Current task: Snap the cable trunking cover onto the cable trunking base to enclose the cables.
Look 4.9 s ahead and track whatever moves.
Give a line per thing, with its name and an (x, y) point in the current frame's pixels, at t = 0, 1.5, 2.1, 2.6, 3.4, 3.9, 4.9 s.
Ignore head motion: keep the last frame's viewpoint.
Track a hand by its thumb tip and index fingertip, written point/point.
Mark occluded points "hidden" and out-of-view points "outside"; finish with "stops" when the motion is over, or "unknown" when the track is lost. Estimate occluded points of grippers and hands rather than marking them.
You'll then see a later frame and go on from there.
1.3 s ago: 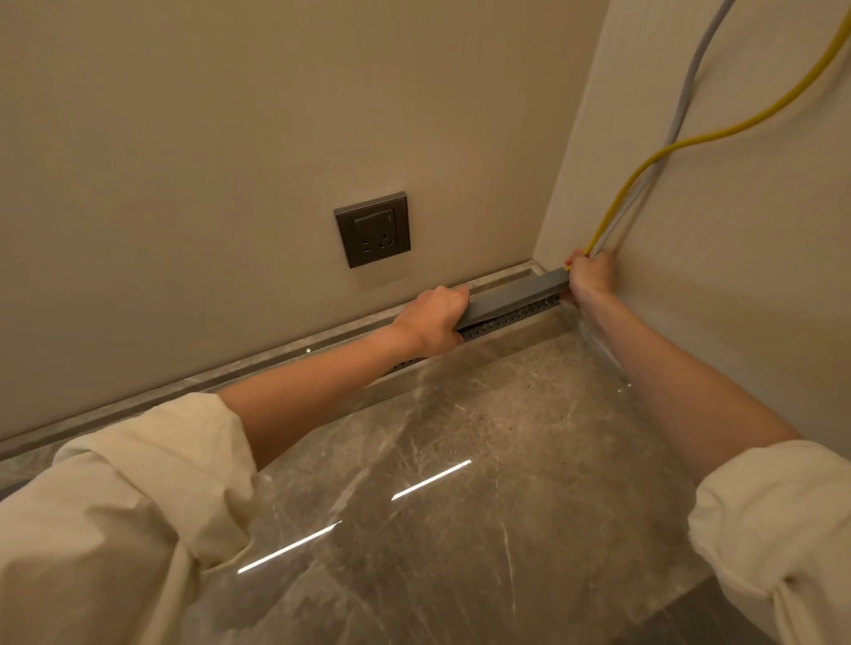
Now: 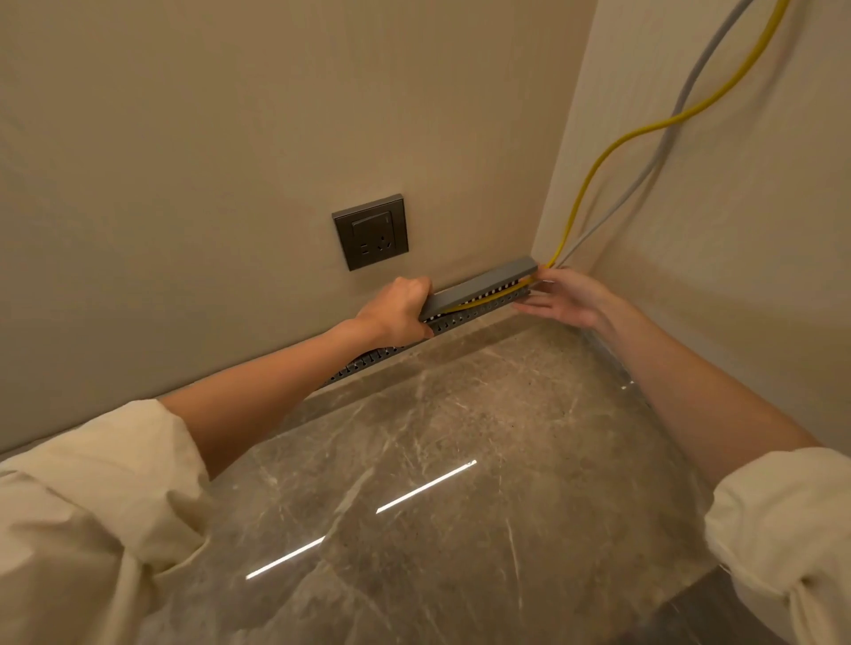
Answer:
grey trunking cover: (439, 299) (487, 282) (489, 284) (491, 282) (416, 317) (494, 279) (488, 287)
slotted grey trunking base: (441, 324) (416, 337) (502, 294) (500, 294) (415, 331) (505, 290) (493, 298)
yellow cable: (638, 132) (660, 139) (659, 138) (637, 126) (627, 125) (627, 124) (616, 129)
grey cable: (662, 149) (675, 150) (673, 152) (668, 148) (665, 155) (667, 159) (662, 167)
left hand: (431, 333)/(422, 307) (493, 291)/(479, 299) (485, 296)/(471, 301) (486, 298)/(474, 296) (493, 280)/(483, 301) (496, 292)/(477, 290) (484, 299)/(468, 292)
right hand: (525, 281)/(521, 275) (526, 284)/(537, 264) (517, 263)/(523, 263) (502, 271)/(507, 276) (504, 267)/(510, 271) (505, 267)/(508, 272) (500, 271)/(508, 271)

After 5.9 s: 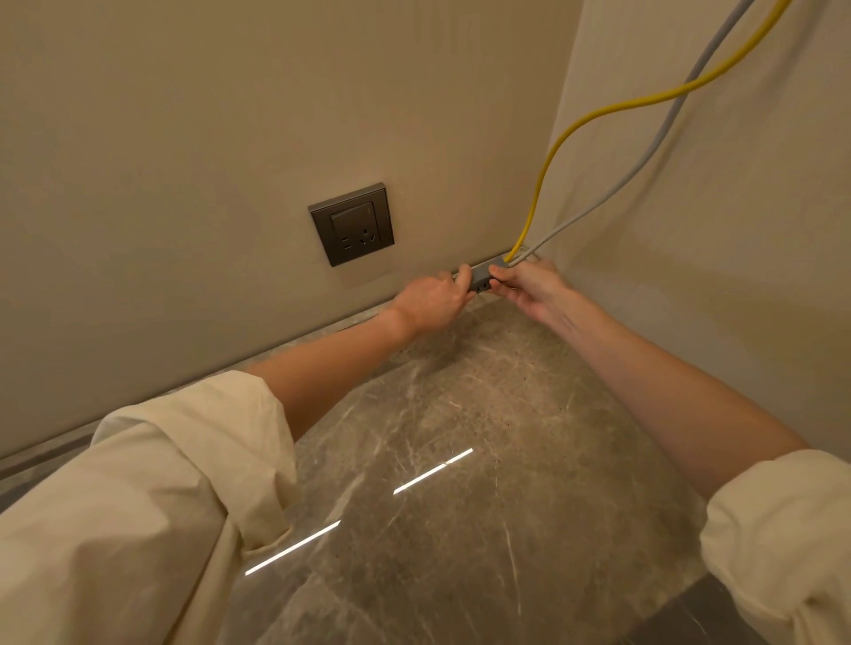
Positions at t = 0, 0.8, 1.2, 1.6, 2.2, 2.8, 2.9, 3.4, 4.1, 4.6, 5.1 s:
grey trunking cover: (480, 274) (258, 400) (250, 423) (274, 414) (266, 398) (236, 428) (239, 426) (268, 393) (239, 396) (245, 362) (243, 354)
slotted grey trunking base: (481, 286) (379, 362) (374, 385) (402, 375) (393, 355) (347, 393) (343, 393) (279, 402) (244, 408) (250, 374) (248, 367)
yellow cable: (614, 108) (601, 145) (629, 160) (636, 156) (487, 274) stops
grey cable: (660, 140) (646, 171) (675, 183) (680, 177) (437, 308) stops
left hand: (471, 290)/(460, 264) (368, 369)/(348, 361) (361, 393)/(345, 381) (389, 382)/(372, 371) (378, 359)/(365, 351) (335, 396)/(320, 385) (329, 394)/(315, 389) (265, 411)/(254, 394) (158, 442)/(153, 432) (159, 404)/(150, 403) (163, 396)/(153, 388)
right hand: (488, 272)/(498, 266) (507, 283)/(515, 281) (542, 289)/(545, 296) (578, 275)/(581, 289) (445, 319)/(462, 284) (409, 366)/(408, 350) (409, 364)/(407, 350) (408, 342)/(410, 321) (339, 369)/(335, 345) (336, 338)/(337, 320) (337, 333)/(337, 317)

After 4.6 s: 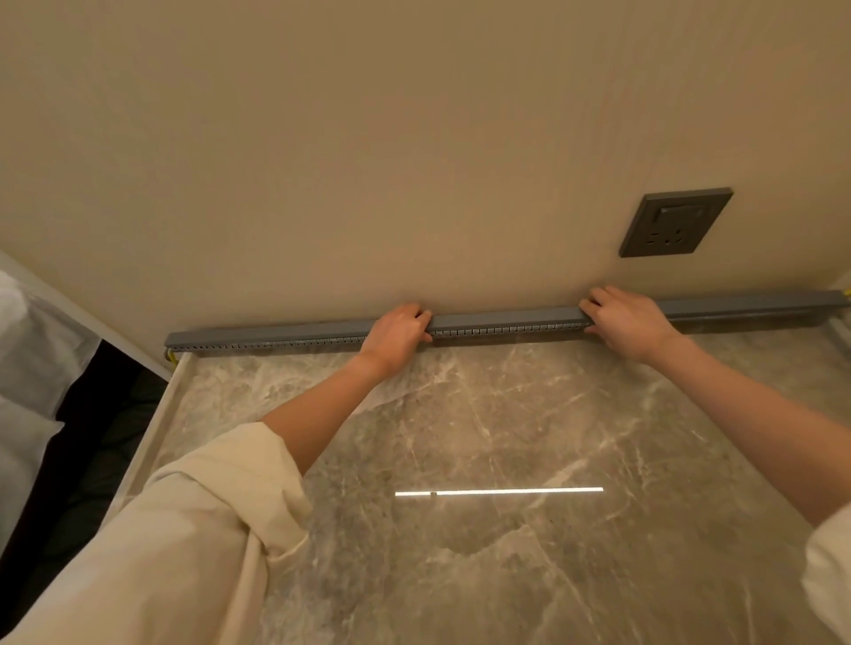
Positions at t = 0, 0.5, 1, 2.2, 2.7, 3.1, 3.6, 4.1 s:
grey trunking cover: (499, 319) (498, 312) (496, 314) (493, 364) (481, 329) (485, 340) (489, 359) (489, 362)
slotted grey trunking base: (499, 331) (498, 324) (496, 327) (490, 379) (481, 343) (486, 355) (490, 375) (489, 377)
left hand: (425, 329)/(417, 326) (428, 324)/(419, 314) (421, 330)/(408, 320) (382, 363)/(374, 348) (380, 345)/(374, 337) (393, 355)/(382, 343) (413, 380)/(406, 351) (424, 367)/(407, 343)
right hand: (587, 326)/(590, 310) (587, 322)/(590, 307) (588, 323)/(594, 304) (594, 375)/(587, 364) (610, 325)/(593, 318) (601, 343)/(592, 329) (593, 375)/(590, 347) (548, 381)/(565, 349)

